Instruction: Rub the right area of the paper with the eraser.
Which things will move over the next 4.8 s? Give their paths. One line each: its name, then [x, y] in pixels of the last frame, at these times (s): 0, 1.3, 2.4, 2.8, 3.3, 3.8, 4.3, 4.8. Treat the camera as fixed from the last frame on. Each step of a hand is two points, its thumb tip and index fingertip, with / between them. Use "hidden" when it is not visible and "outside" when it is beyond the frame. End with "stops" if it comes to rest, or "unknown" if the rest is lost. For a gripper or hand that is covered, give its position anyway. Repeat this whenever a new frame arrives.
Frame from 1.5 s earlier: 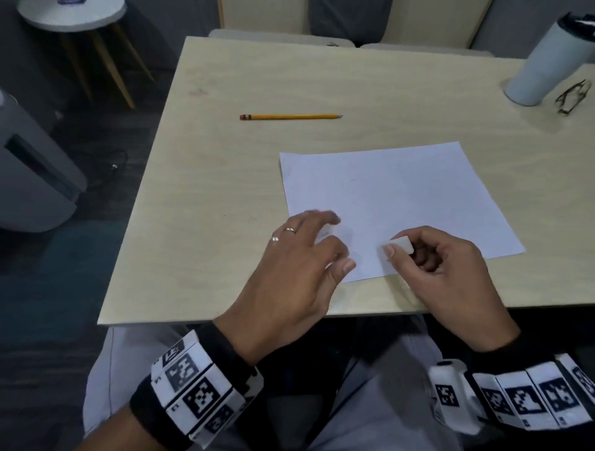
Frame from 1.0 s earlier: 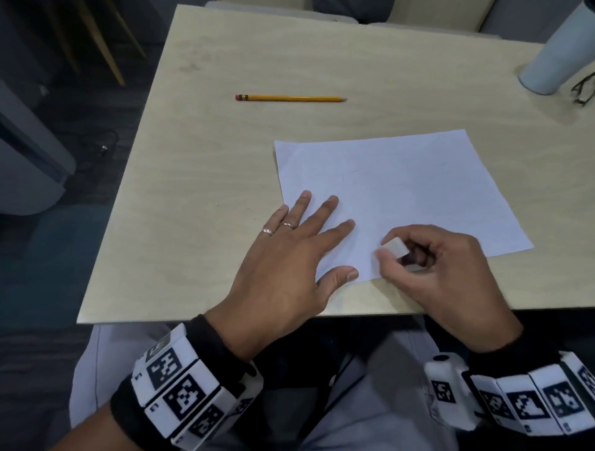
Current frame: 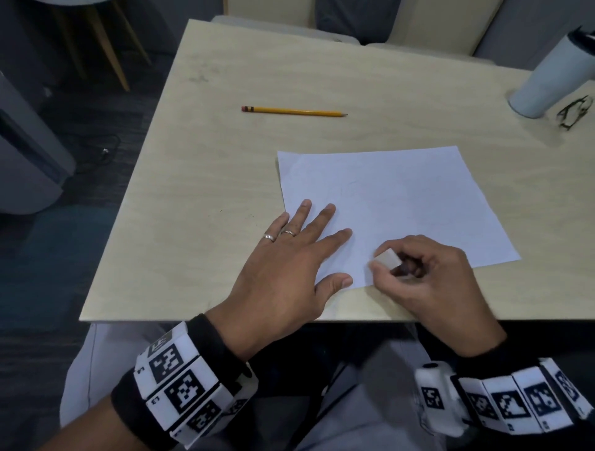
white eraser: [388, 259] [368, 256] [399, 240] [391, 246] [438, 218] stops
left hand: [351, 273]/[350, 226] [347, 275]/[347, 225] [349, 273]/[348, 222] [349, 274]/[351, 224] [397, 278]/[380, 226] [402, 282]/[350, 215] [356, 281]/[320, 214] [337, 295]/[331, 228]
right hand: [372, 271]/[375, 271] [354, 266]/[359, 272] [386, 246]/[391, 256] [378, 253]/[384, 262] [430, 213]/[425, 218] [428, 216]/[426, 223] stops

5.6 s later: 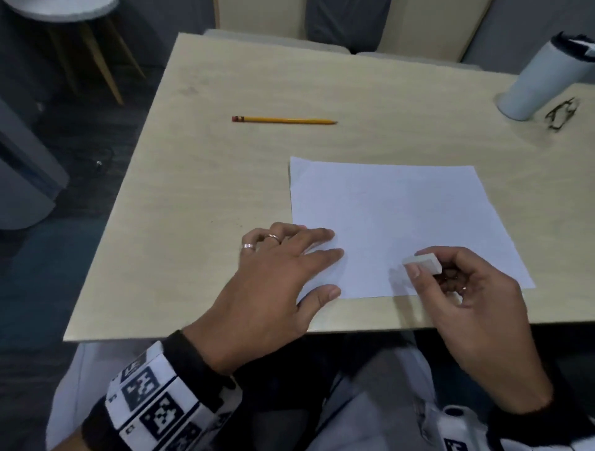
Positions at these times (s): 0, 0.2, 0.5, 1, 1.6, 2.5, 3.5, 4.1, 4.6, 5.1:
white eraser: [424, 264] [379, 271] [397, 271] [374, 281] [380, 272] [402, 247] [437, 230] stops
left hand: [335, 287]/[340, 257] [336, 286]/[341, 254] [335, 287]/[340, 252] [335, 288]/[340, 250] [336, 286]/[343, 248] [339, 281]/[346, 241] [452, 330]/[430, 262] [390, 316]/[366, 239] [333, 310]/[323, 237] [303, 291]/[292, 224]
right hand: [413, 268]/[414, 267] [365, 279]/[370, 280] [383, 280]/[385, 282] [361, 287]/[367, 292] [367, 278]/[372, 278] [389, 249]/[395, 257] [425, 222]/[427, 229] [421, 224]/[426, 233] [418, 224]/[423, 228] [424, 222]/[428, 221]

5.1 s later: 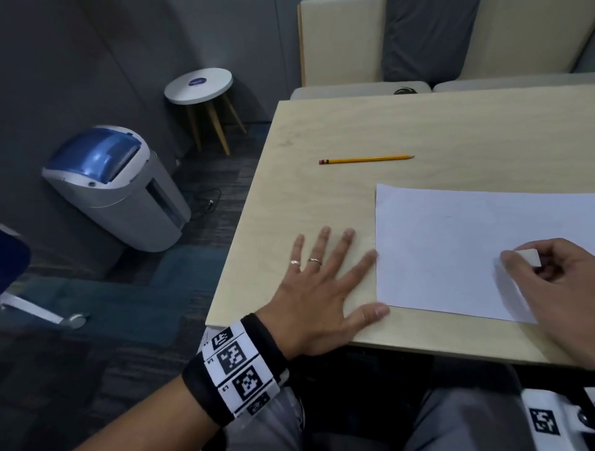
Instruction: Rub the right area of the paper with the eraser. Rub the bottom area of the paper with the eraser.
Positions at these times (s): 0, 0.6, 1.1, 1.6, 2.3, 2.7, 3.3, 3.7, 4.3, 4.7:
white eraser: [527, 258] [546, 254] [562, 247] [580, 259] [535, 271] [533, 277] [546, 297] [528, 294] [522, 286] [503, 282]
left hand: [381, 308]/[370, 249] [436, 332]/[422, 268] [437, 330]/[424, 284] [443, 304]/[437, 290] [438, 297]/[438, 281] [445, 302]/[433, 268] [450, 301]/[441, 257] stops
right hand: [511, 249]/[518, 249] [527, 247]/[522, 253] [543, 243]/[543, 245] [569, 262]/[557, 254] [520, 272]/[526, 264] [515, 275]/[519, 267] [522, 300]/[533, 299] [505, 296]/[515, 298] [497, 287]/[505, 289] [483, 284]/[492, 284]

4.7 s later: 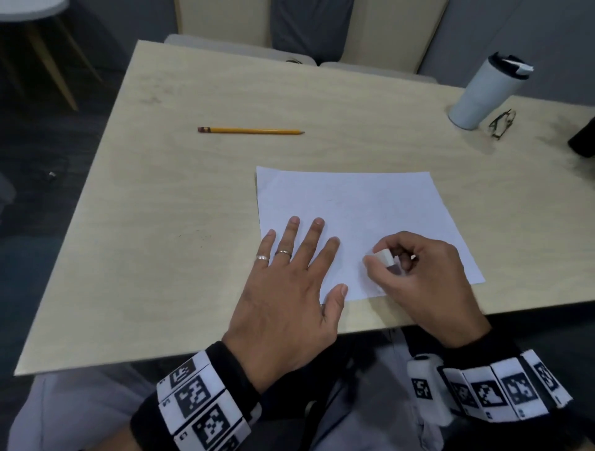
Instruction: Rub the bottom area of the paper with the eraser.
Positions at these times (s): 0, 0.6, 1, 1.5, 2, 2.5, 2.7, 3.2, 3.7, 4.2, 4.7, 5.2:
white eraser: [383, 259] [414, 239] [413, 233] [395, 233] [414, 231] [445, 220] [446, 245] [414, 241] [399, 255] [364, 266] [400, 257] [367, 280]
left hand: [340, 285]/[331, 238] [341, 284]/[332, 238] [392, 306]/[384, 249] [309, 286]/[261, 224] [313, 276]/[282, 206] [334, 298]/[320, 268] [330, 297]/[310, 272] [342, 298]/[325, 253] [352, 305]/[328, 245] [350, 301]/[328, 242] [334, 290]/[327, 244] [333, 290]/[325, 246]
right hand: [367, 262]/[374, 261] [409, 235]/[405, 236] [399, 228]/[400, 231] [390, 246]/[394, 246] [401, 229]/[403, 232] [432, 223]/[427, 226] [436, 251]/[423, 250] [408, 245]/[404, 238] [386, 258]/[392, 269] [354, 270]/[360, 284] [386, 262]/[392, 272] [353, 289]/[365, 301]

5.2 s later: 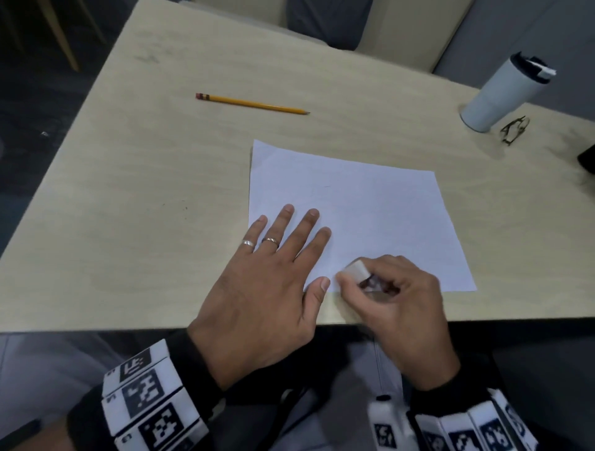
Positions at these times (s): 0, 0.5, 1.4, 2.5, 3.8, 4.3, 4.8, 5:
white eraser: [357, 272] [366, 269] [410, 227] [412, 228] [368, 272] [416, 267] [390, 270] [395, 268]
left hand: [320, 279]/[317, 232] [320, 278]/[318, 230] [341, 283]/[334, 228] [282, 282]/[269, 213] [331, 271]/[329, 228] stops
right hand: [341, 279]/[352, 294] [351, 273]/[360, 290] [398, 222]/[399, 235] [397, 220]/[401, 230] [354, 279]/[360, 276] [399, 269]/[404, 277] [374, 273]/[379, 284] [380, 270]/[385, 283]

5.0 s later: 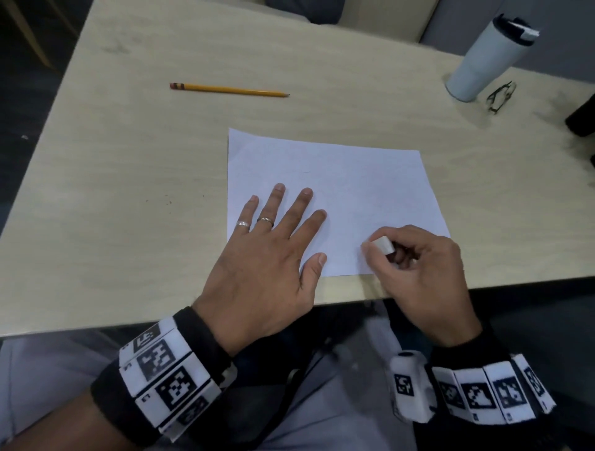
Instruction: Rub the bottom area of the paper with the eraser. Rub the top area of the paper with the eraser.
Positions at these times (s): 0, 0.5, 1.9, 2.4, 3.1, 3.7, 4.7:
white eraser: [382, 245] [393, 255] [364, 239] [413, 206] [408, 208] [406, 209] [412, 208]
left hand: [318, 254]/[316, 212] [318, 254]/[315, 212] [319, 253]/[315, 210] [353, 257]/[340, 213] [412, 301]/[397, 242] [291, 285]/[274, 220] [284, 263]/[294, 224]
right hand: [368, 248]/[373, 261] [376, 256]/[379, 266] [351, 241]/[354, 248] [402, 196]/[397, 202] [398, 202]/[396, 206] [395, 200]/[395, 202] [412, 205]/[402, 201]

